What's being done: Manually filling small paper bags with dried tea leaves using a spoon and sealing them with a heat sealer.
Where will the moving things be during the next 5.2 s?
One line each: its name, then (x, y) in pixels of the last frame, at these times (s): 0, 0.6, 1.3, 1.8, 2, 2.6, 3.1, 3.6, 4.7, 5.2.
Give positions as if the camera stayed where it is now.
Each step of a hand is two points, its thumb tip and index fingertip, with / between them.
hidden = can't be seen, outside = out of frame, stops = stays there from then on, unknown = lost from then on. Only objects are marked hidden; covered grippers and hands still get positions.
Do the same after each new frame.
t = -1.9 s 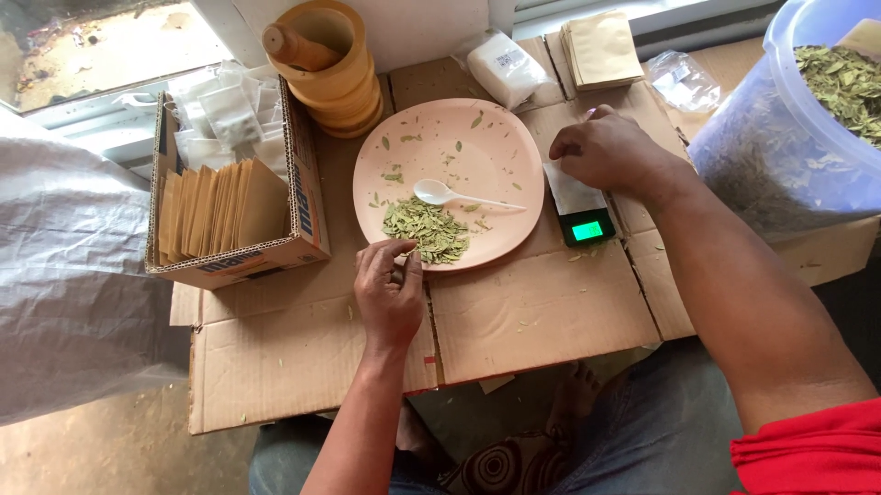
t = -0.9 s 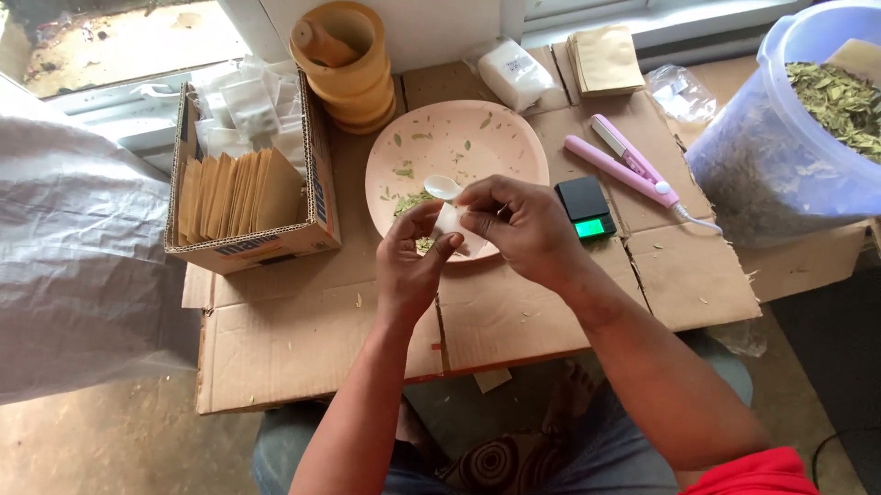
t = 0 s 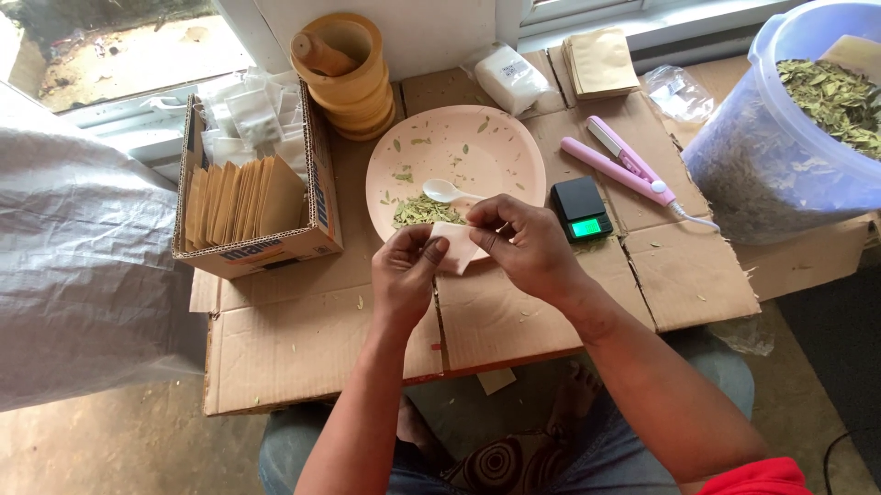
white filter tea bag: (456, 246) (429, 254) (432, 262) (438, 272) stops
pink heat sealer: (624, 165) (611, 155) (480, 242) (458, 254) stops
left hand: (445, 239)/(440, 233) (417, 250)/(414, 241) (419, 249)/(417, 248) (416, 252)/(418, 247) (420, 251)/(422, 247) (421, 253)/(421, 246) (427, 254)/(426, 246) stops
right hand: (474, 227)/(470, 220) (627, 187)/(633, 149) (504, 266)/(498, 220) (482, 273)/(476, 240) stops

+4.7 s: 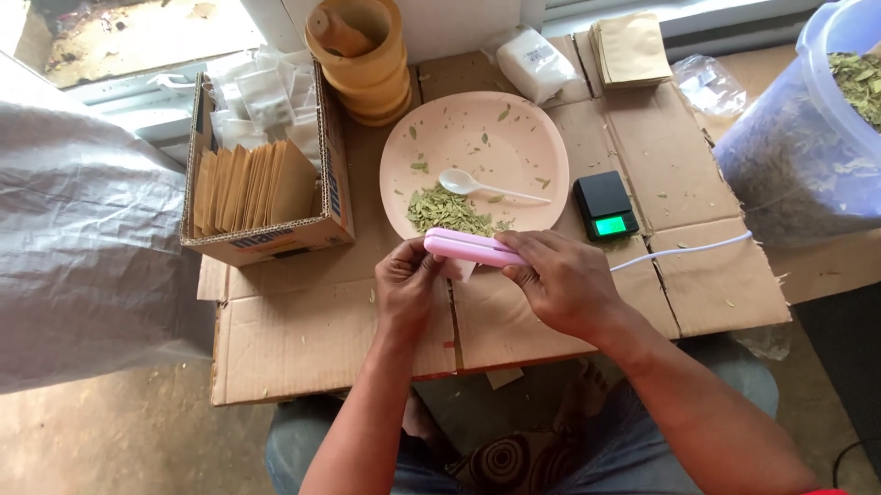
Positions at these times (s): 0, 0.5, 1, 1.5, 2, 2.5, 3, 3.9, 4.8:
white filter tea bag: (458, 269) (458, 271) (459, 271) (460, 271) (460, 271) (461, 271) (457, 259) (451, 254) (448, 255)
pink heat sealer: (480, 249) (480, 250) (481, 250) (482, 250) (481, 250) (482, 250) (498, 223) (654, 158) (654, 158)
right hand: (501, 264)/(497, 238) (502, 266)/(497, 238) (504, 267)/(498, 239) (506, 266)/(498, 241) (505, 265)/(497, 241) (505, 266)/(499, 241) (513, 253)/(515, 216) (543, 218)/(536, 195) (555, 146)/(558, 140)

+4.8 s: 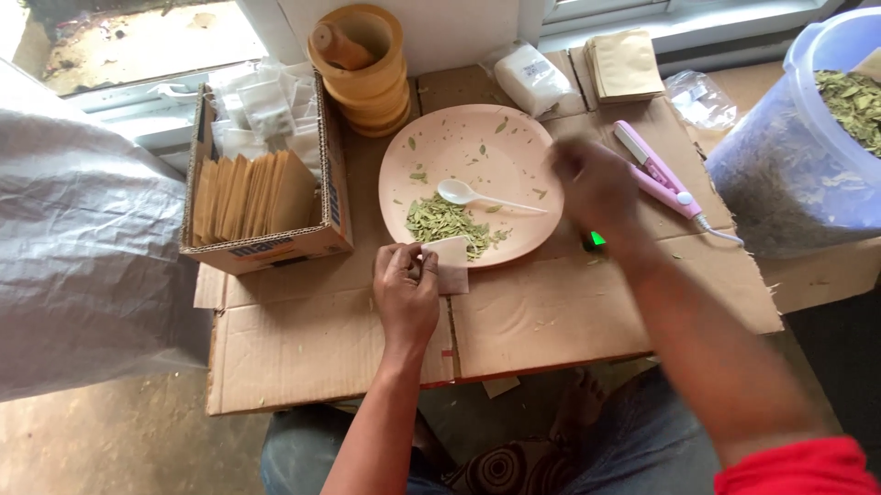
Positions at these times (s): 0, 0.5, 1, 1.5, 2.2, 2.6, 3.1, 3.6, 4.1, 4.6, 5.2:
brown paper envelope: (625, 65) (625, 65) (634, 53) (656, 8) (483, 304) (452, 320) (448, 336) (452, 329) (457, 310) (463, 296) (453, 301)
left hand: (433, 256)/(427, 252) (425, 254)/(413, 236) (424, 255)/(409, 237) (418, 255)/(404, 235) (468, 276)/(465, 247) (450, 290)/(441, 273) (464, 300)/(453, 263) (459, 297)/(452, 274) (434, 297)/(428, 266) (428, 310)/(405, 253) (410, 298)/(404, 261)
right hand: (551, 159)/(553, 153) (644, 78)/(672, 88) (637, 84)/(665, 86) (685, 25)/(684, 33) (493, 260)/(487, 226) (487, 294)/(474, 249) (478, 300)/(483, 283) (476, 313)/(472, 296) (494, 287)/(492, 293) (495, 275)/(489, 281) (491, 295)/(480, 304)

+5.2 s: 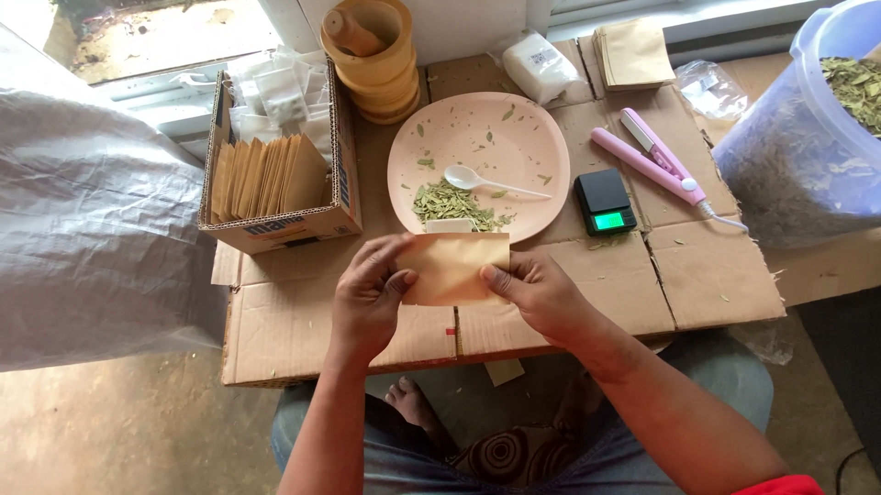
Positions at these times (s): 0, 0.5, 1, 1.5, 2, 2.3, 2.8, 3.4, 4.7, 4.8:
white filter tea bag: (449, 227) (449, 227) (449, 227) (449, 227) (449, 227) (448, 247) (452, 235) (478, 245) (477, 254) (477, 254)
brown paper envelope: (453, 268) (448, 270) (450, 277) (454, 286) (423, 278) (402, 275) (400, 274) (427, 268) (440, 266) (438, 265)
left hand: (414, 271)/(409, 236) (457, 314)/(412, 214) (447, 322)/(436, 231) (457, 326)/(453, 237) (426, 317)/(418, 239) (415, 311)/(398, 234) (413, 308)/(395, 237) (439, 304)/(423, 231) (447, 307)/(432, 226) (446, 305)/(431, 224)
right hand: (493, 274)/(483, 283) (479, 272)/(488, 296) (480, 271)/(466, 286) (462, 288)/(464, 303) (477, 234)/(471, 224) (454, 237)/(450, 203) (449, 226)/(458, 218) (500, 220)/(495, 217) (467, 251)/(481, 247) (470, 251)/(485, 247)

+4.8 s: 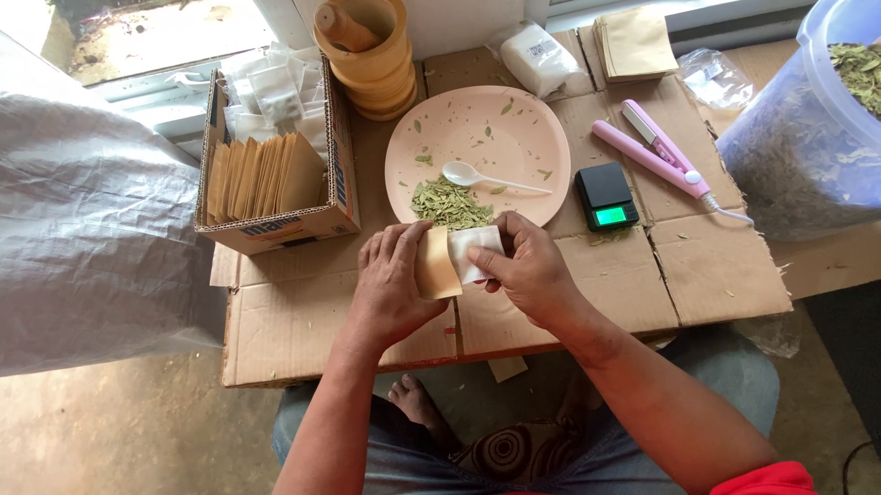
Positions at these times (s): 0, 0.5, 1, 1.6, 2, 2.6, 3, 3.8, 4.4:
white filter tea bag: (475, 253) (479, 264) (479, 296) (481, 299) (496, 271) (466, 311) (461, 306) hidden hidden
brown paper envelope: (436, 264) (438, 269) (439, 284) (448, 288) (455, 257) (424, 265) (431, 263) stops
left hand: (445, 304)/(428, 223) (444, 311)/(434, 224) (450, 328)/(463, 246) (451, 316)/(488, 262) (449, 269)/(431, 211) (398, 239)/(389, 211) (394, 237)/(401, 207) stops
right hand: (468, 250)/(484, 246) (482, 265)/(491, 215) (491, 324)/(463, 275) (479, 318)/(482, 292) (484, 274)/(495, 259) (462, 289)/(476, 288) (465, 296)/(475, 280) (486, 287)/(484, 269) (475, 293)/(481, 295)

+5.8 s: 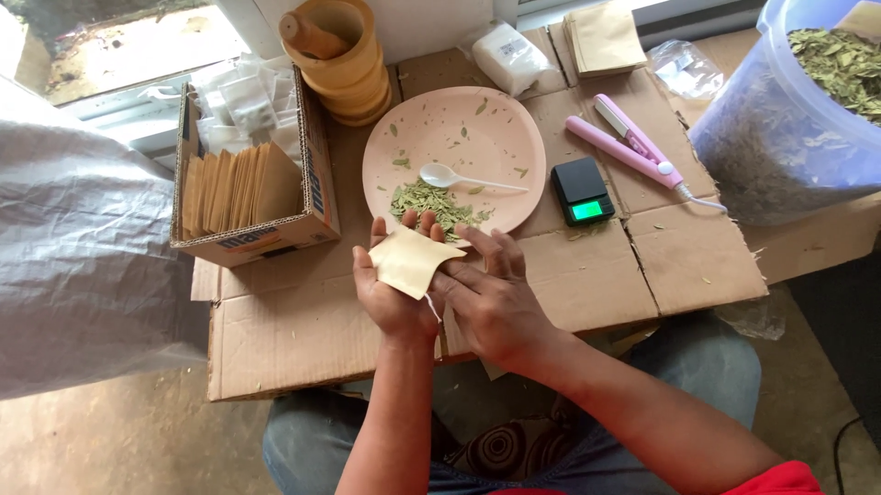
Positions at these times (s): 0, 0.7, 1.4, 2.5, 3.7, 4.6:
left hand: (356, 251)/(380, 223) (376, 247)/(397, 218) (380, 247)/(396, 219) (360, 249)/(378, 220) stops
right hand: (443, 292)/(428, 278) (451, 306)/(453, 295) (455, 301)/(459, 294) (456, 297)/(444, 289) (444, 284)/(452, 283) (428, 315)/(442, 280)

